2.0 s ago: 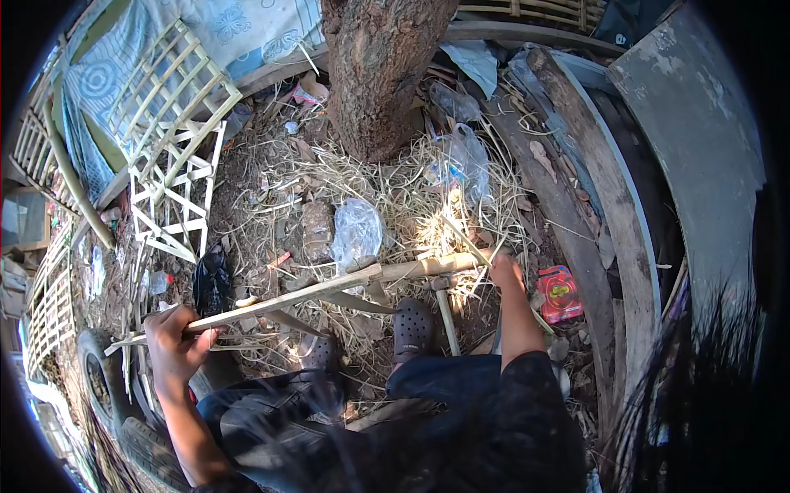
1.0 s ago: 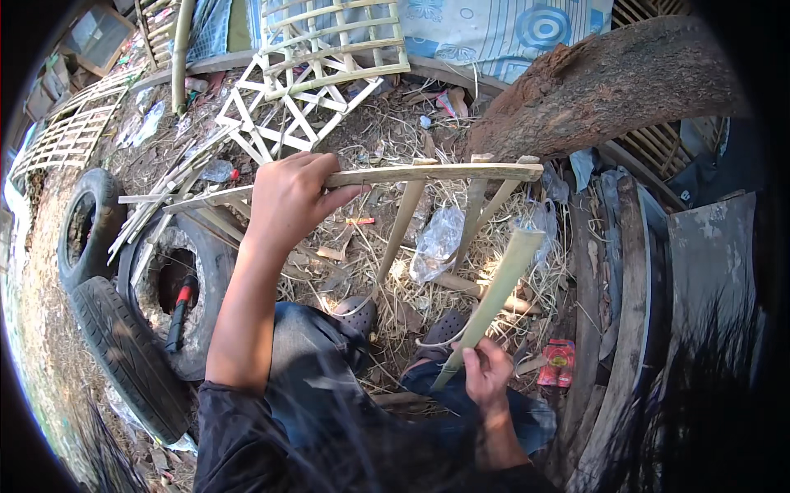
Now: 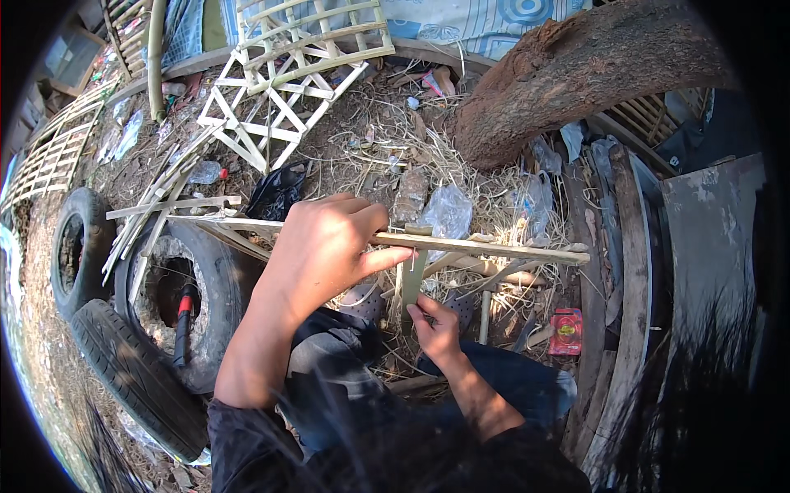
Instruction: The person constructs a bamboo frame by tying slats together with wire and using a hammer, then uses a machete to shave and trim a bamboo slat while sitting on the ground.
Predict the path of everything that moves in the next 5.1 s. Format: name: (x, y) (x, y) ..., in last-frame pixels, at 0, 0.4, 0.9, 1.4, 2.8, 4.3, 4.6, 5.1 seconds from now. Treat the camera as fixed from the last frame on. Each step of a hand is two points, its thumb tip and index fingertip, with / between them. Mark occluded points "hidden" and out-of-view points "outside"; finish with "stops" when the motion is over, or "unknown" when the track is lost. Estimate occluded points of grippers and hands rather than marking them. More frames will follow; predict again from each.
bamboo frame with rail and slats: (385, 239) (396, 227) (405, 218) (412, 209) (447, 110) (423, 166) (414, 170) (407, 172)
green bamboo slat: (411, 281) (406, 281) (403, 276) (403, 266) (426, 207) (403, 240) (402, 244) (404, 251)
left hand: (404, 259)/(368, 235) (414, 246)/(382, 224) (419, 232)/(400, 206) (413, 226)/(413, 203) (459, 144)/(419, 113) (429, 186)/(420, 153) (406, 176)/(410, 165) (402, 179)/(403, 166)
right hand: (411, 307)/(412, 294) (404, 307)/(405, 295) (401, 300)/(402, 290) (402, 292)/(403, 282) (422, 227)/(420, 217) (410, 228)/(404, 225) (406, 236)/(401, 232) (407, 239)/(402, 237)

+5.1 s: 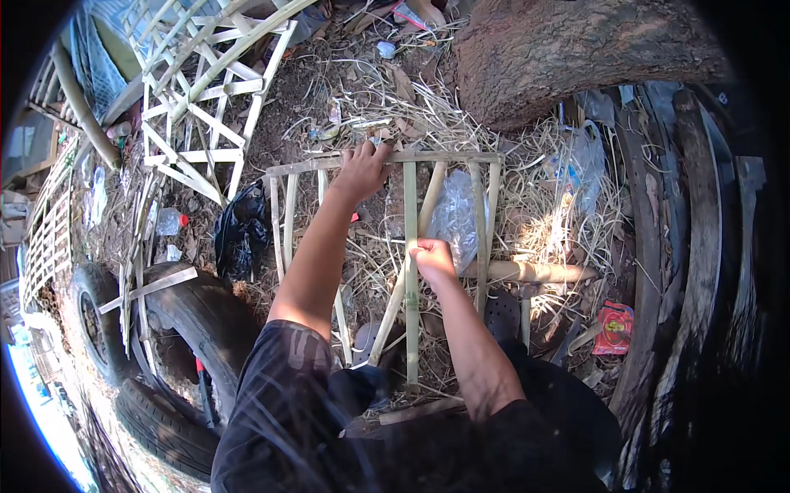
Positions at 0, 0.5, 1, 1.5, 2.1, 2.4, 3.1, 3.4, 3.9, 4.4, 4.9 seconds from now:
bamboo frame with rail and slats: (395, 157) (393, 156) (387, 157) (386, 158) (386, 158) (395, 156) (399, 180) stops
green bamboo slat: (411, 265) (412, 276) (444, 250) (411, 278) (412, 266) (414, 264) (414, 279) stops
left hand: (389, 169)/(387, 149) (376, 273)/(374, 251) (408, 322)/(421, 307) (357, 379)/(369, 359) (373, 321)/(378, 301) (395, 162)/(393, 134) (408, 187)/(390, 172) (412, 195)/(389, 170) (418, 202)/(387, 174) stops
right hand: (412, 249)/(406, 245) (410, 244)/(404, 239) (439, 243)/(439, 240) (409, 254)/(403, 249) (414, 266)/(410, 264) (415, 271)/(412, 266) (417, 289)/(413, 286) stops

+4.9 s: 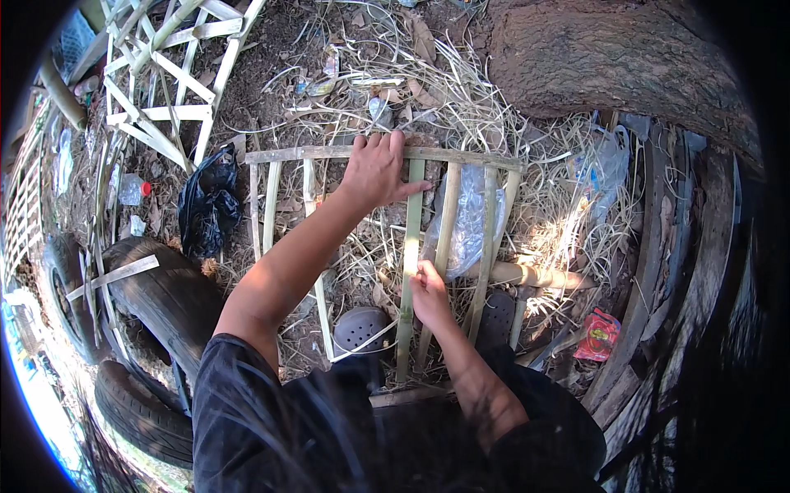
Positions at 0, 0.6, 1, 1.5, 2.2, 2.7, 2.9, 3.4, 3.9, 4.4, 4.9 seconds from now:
hammer with pale handle: (518, 318) (518, 318) (518, 318) (518, 318) (530, 315) (579, 333) (552, 263) (462, 180) (476, 172) (461, 169) (474, 166)
left hand: (428, 188)/(394, 140) (427, 190)/(393, 142) (430, 190)/(390, 144) (417, 183)/(377, 142) (430, 190)/(388, 148) stops
right hand: (412, 277)/(410, 273) (403, 275)/(405, 272) (406, 279)/(405, 276) (509, 304)/(517, 297) (525, 330)/(528, 336) (579, 354)/(586, 347) (544, 299)/(556, 303) (472, 215)/(482, 223) (478, 209)/(487, 216) (475, 200)/(484, 208) (477, 200)/(483, 207)

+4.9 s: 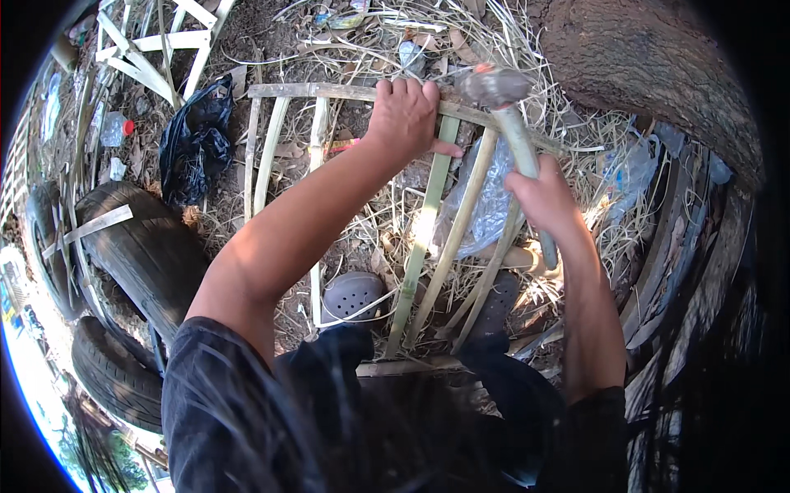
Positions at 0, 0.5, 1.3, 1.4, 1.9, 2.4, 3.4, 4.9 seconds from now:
hammer with pale handle: (518, 141) (526, 141) (505, 143) (527, 139) (523, 154) (512, 137) (535, 145) (534, 136)

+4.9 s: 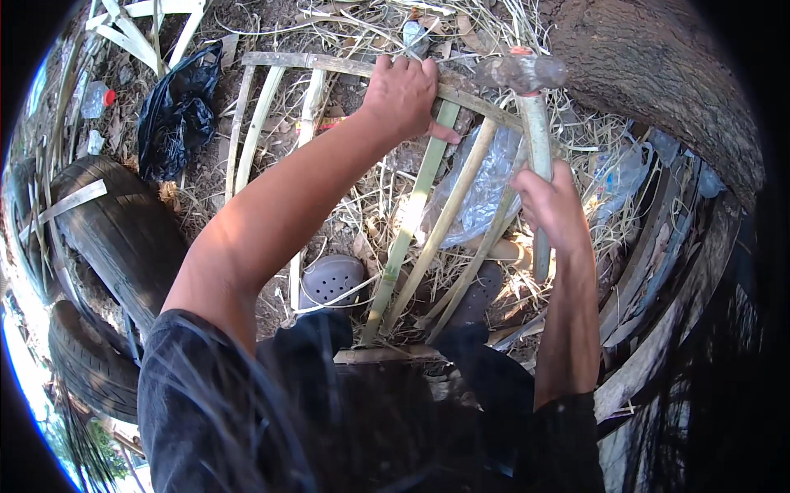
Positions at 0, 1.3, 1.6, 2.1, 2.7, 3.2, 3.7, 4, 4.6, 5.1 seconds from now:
bamboo frame with rail and slats: (442, 91) outside outside hidden hidden hidden hidden hidden hidden hidden
green bamboo slat: (409, 224) outside outside outside outside (509, 422) outside outside hidden (564, 434)
hammer with pale handle: (536, 129) hidden hidden hidden hidden (560, 471) hidden hidden hidden hidden
left hand: (453, 144)/(416, 76) outside outside unknown
right hand: (517, 180)/(522, 190) (500, 347)/(503, 341) (506, 334)/(511, 326) (559, 323)/(567, 311) outside unknown

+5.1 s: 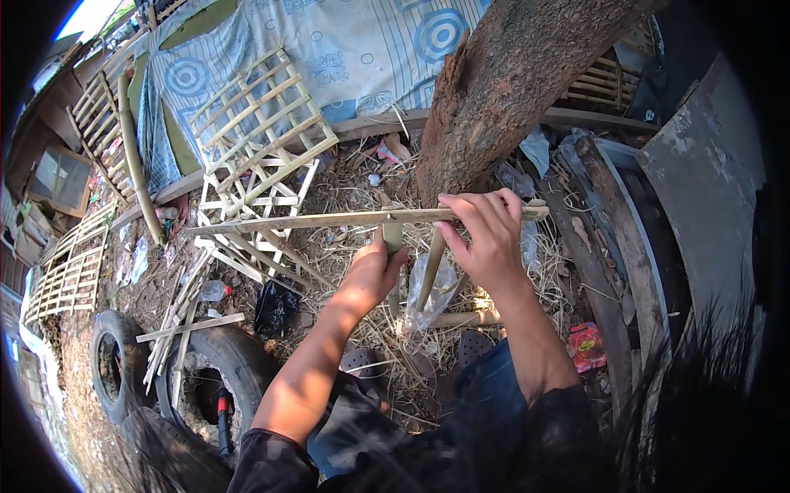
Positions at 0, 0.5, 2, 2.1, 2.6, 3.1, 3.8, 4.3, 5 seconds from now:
bamboo frame with rail and slats: (370, 217) (345, 190) (316, 191) (318, 191) (315, 202) (314, 199) (322, 183) (306, 186) (318, 210)
green bamboo slat: (394, 265) (363, 265) (343, 275) (345, 276) (352, 272) (357, 272) (380, 270) (372, 275) (361, 275)
left hand: (403, 255)/(388, 238) (356, 236)/(351, 236) (339, 240)/(332, 232) (341, 239)/(335, 236) (352, 239)/(345, 231) (357, 236)/(351, 227) (365, 228)/(359, 228) (353, 229)/(346, 230) (373, 243)/(362, 239)
right hand: (444, 224)/(447, 197) (486, 207)/(508, 167) (431, 245)/(431, 219) (431, 243)/(434, 215) (404, 270)/(406, 223) (404, 271)/(406, 234) (413, 261)/(419, 238) (417, 256)/(417, 222) (485, 212)/(522, 159)

